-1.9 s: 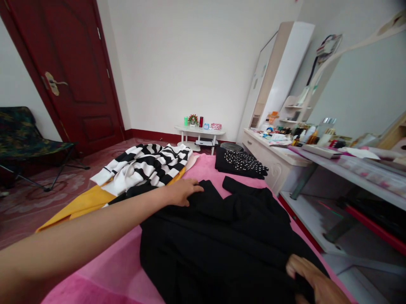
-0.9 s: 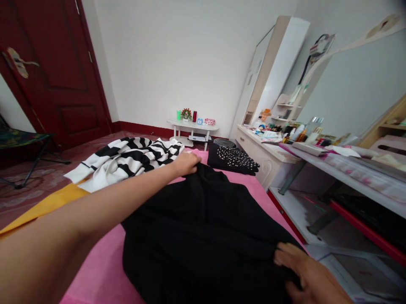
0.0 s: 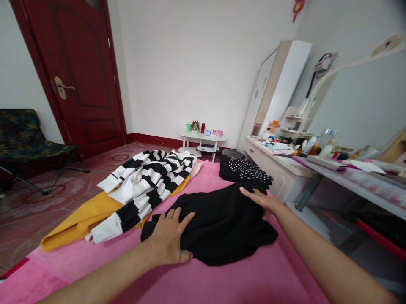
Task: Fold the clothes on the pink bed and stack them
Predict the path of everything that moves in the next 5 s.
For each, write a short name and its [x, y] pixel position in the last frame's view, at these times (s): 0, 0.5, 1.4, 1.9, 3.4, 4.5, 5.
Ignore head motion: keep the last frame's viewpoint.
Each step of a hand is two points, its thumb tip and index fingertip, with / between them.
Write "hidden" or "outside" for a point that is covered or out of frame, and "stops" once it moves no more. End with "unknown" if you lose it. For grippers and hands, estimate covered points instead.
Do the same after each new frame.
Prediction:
plain black sweater: [219, 221] [219, 220] [150, 170] [155, 172] [144, 178] stops
black top with polka-dot sleeves: [246, 171] [246, 171] [246, 171] [239, 168] [213, 207] [178, 236] [182, 224]
left hand: [189, 258]/[195, 213] [187, 237]/[193, 215] [138, 194]/[144, 175] [141, 195]/[145, 178] [155, 201]/[161, 193] [151, 198]/[151, 199] [167, 277]/[174, 252]
right hand: [243, 190]/[253, 191] [247, 203]/[247, 201] [170, 169]/[176, 160] [232, 174]/[232, 170] [240, 197]/[242, 187] [244, 175]/[247, 172] [238, 208]/[238, 203]

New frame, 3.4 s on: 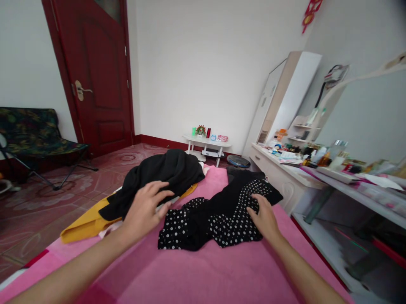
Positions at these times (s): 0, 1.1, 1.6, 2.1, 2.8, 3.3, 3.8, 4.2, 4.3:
black top with polka-dot sleeves: [222, 213] [199, 239] [195, 228] [204, 237] [209, 231] [234, 184] [227, 278] [208, 243] [205, 234]
left hand: [168, 203]/[173, 196] [165, 201]/[164, 201] [180, 280]/[186, 256] outside/[189, 254] [178, 265]/[181, 244] [170, 179]/[169, 176] [157, 298]/[181, 242] [171, 303]/[185, 241] [173, 298]/[183, 235]
right hand: [249, 205]/[250, 195] [255, 183]/[257, 181] [245, 215]/[246, 211] [314, 257]/[326, 260] [247, 210]/[239, 203] [306, 178]/[310, 171] [301, 297]/[266, 235] [239, 209]/[225, 197] [233, 203]/[219, 188]

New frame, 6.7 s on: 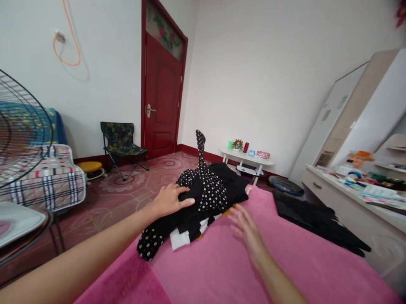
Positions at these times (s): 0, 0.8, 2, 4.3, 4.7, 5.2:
black top with polka-dot sleeves: [193, 196] hidden [184, 202] stops
black long-sleeved top with shiny trim: [314, 219] [314, 219] [314, 219] hidden outside [293, 292]
right hand: [240, 210]/[237, 205] [226, 237]/[221, 239] [268, 232]/[262, 229] unknown

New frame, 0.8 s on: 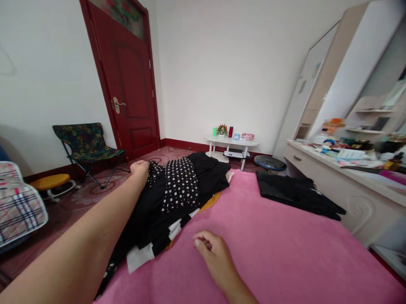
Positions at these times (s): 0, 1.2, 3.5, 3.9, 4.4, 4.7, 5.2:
black long-sleeved top with shiny trim: [295, 193] [295, 193] hidden outside [272, 291] outside outside
right hand: [197, 239]/[193, 242] [246, 222]/[241, 218] unknown

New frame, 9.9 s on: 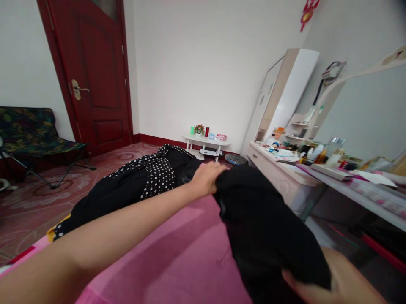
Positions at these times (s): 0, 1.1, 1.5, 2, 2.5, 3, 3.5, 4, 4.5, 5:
black long-sleeved top with shiny trim: [266, 228] [227, 253] [227, 252] [224, 260] [224, 250] [224, 246] [248, 248] [230, 235] [211, 301] [220, 256]
left hand: [214, 187]/[224, 176] [200, 229]/[203, 217] [199, 229]/[203, 217] [178, 199]/[182, 196] [194, 219]/[198, 215] [203, 246]/[210, 241] outside/[243, 261] [167, 198]/[169, 197] outside/[139, 293] [230, 227]/[227, 212]

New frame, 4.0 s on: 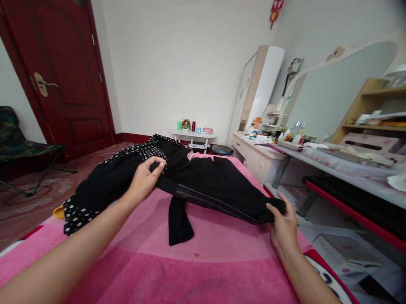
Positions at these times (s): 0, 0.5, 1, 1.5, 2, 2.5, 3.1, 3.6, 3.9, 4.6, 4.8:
black long-sleeved top with shiny trim: [216, 186] [206, 226] [212, 216] [217, 215] [217, 214] [206, 212] [207, 210] [220, 216] [216, 209] [205, 200] [204, 203]
left hand: [165, 164]/[166, 165] [144, 239]/[151, 229] [218, 191]/[215, 183] [218, 190]/[215, 183] [217, 192]/[215, 184] [181, 168]/[181, 164] [184, 168]/[180, 167] [229, 199]/[235, 195] [211, 187]/[216, 177] [157, 127]/[152, 122] [161, 133]/[160, 126]
right hand: [268, 201]/[278, 192] [279, 248]/[279, 245] [231, 180]/[232, 175] [238, 176]/[240, 173] [217, 177]/[220, 173] [220, 181]/[225, 178] [218, 180]/[219, 178] [242, 172]/[236, 173] [233, 171]/[234, 172] [234, 171]/[230, 174] [231, 172]/[227, 174]

